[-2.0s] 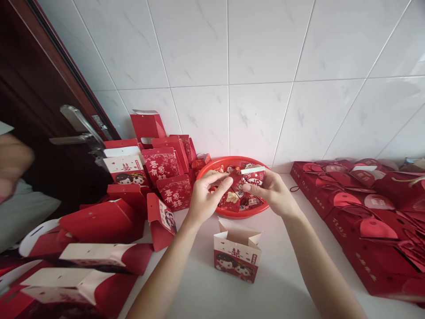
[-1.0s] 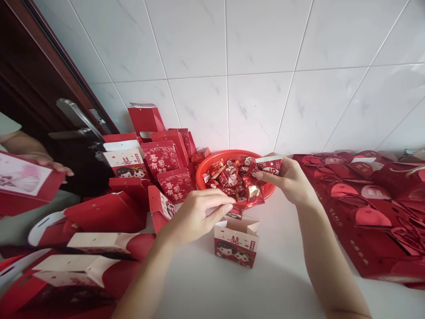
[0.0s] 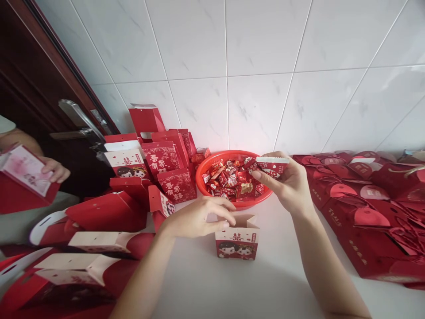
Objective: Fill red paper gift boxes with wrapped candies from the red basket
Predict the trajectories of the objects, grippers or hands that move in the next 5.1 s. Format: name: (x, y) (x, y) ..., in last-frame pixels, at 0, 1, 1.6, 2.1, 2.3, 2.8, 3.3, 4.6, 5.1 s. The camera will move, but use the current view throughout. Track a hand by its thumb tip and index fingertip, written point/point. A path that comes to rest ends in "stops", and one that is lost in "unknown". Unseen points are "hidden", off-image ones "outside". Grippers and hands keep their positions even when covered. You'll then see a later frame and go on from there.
red and cream gift box with cartoon couple: (237, 239) (236, 230) (236, 230) (236, 232) (236, 235) (234, 222) (235, 212) (238, 210) (242, 209)
bunch of candies with red and white packet: (267, 167) (246, 181) (245, 180) (231, 197) (233, 215) hidden hidden hidden hidden
left hand: (230, 226)/(233, 228) (227, 223)/(236, 199) (226, 227)/(238, 198) (226, 228)/(240, 204) (225, 230)/(238, 201) (225, 215)/(237, 199) (221, 195)/(220, 165) (225, 187)/(225, 180) (223, 182)/(227, 183)
right hand: (253, 171)/(257, 167) (237, 194)/(235, 185) (240, 190)/(238, 182) (236, 203)/(231, 202) (237, 217)/(225, 215) (249, 210)/(239, 181) (238, 195)/(230, 189) (242, 176)/(243, 184) (247, 175)/(251, 186)

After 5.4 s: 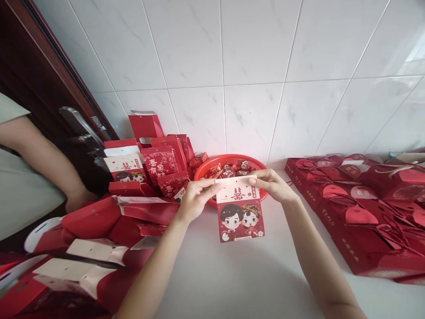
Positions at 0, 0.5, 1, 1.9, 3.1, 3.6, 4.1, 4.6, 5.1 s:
red and cream gift box with cartoon couple: (240, 210) (245, 214) (258, 223) (310, 212) hidden hidden hidden hidden hidden
red gift box with wedding couple picture: (179, 195) (179, 195) (179, 195) (179, 195) (179, 195) (179, 195) (190, 197) (213, 223) (229, 228)
left hand: (223, 184)/(229, 185) (238, 193)/(239, 199) (255, 208)/(259, 203) outside unknown
right hand: (248, 180)/(251, 190) (255, 190)/(252, 190) (267, 200)/(259, 204) (342, 202)/(325, 199) unknown

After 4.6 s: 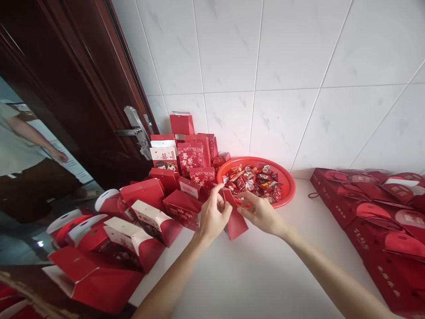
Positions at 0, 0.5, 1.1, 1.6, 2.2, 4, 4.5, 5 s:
red gift box with wedding couple picture: (233, 215) (248, 224) (250, 228) (254, 232) stops
left hand: (225, 202)/(224, 185) (238, 207)/(239, 197) (244, 202)/(247, 199) (248, 202)/(253, 208) (249, 192)/(254, 192) (239, 200)/(245, 198) (245, 185)/(252, 183) (243, 179)/(250, 168)
right hand: (239, 208)/(236, 201) (265, 214)/(257, 210) (261, 203)/(269, 216) (264, 198)/(277, 214) (263, 203)/(258, 196) (269, 167)/(273, 172) (260, 170)/(272, 176) (261, 176)/(265, 168)

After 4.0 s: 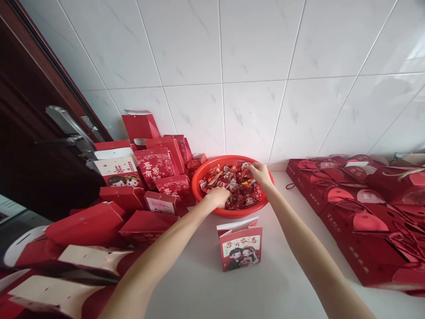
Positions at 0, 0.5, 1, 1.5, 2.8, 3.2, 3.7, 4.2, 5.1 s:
left hand: (220, 207)/(226, 203) (224, 189)/(232, 186) (222, 183)/(228, 170) (224, 175)/(226, 168) (234, 184)/(233, 170) (231, 201)/(239, 197) (229, 183)/(232, 181) (231, 176)/(232, 170) (229, 174)/(232, 170)
right hand: (247, 166)/(251, 172) (238, 171)/(250, 176) (239, 178)/(243, 168) (243, 172)/(247, 170) (236, 181)/(237, 174) (247, 169)/(252, 169) (246, 174)/(251, 169) stops

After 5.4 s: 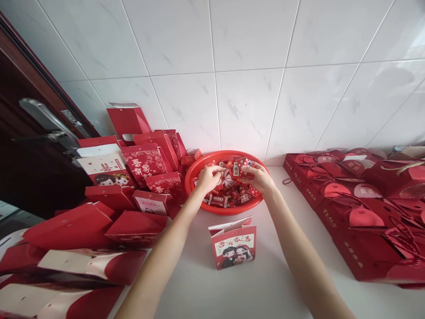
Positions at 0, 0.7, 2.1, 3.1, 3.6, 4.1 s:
left hand: (219, 174)/(226, 171) (233, 206)/(236, 202) (241, 204)/(236, 200) (236, 179)/(230, 179) (233, 173)/(231, 173) (230, 174)/(229, 173)

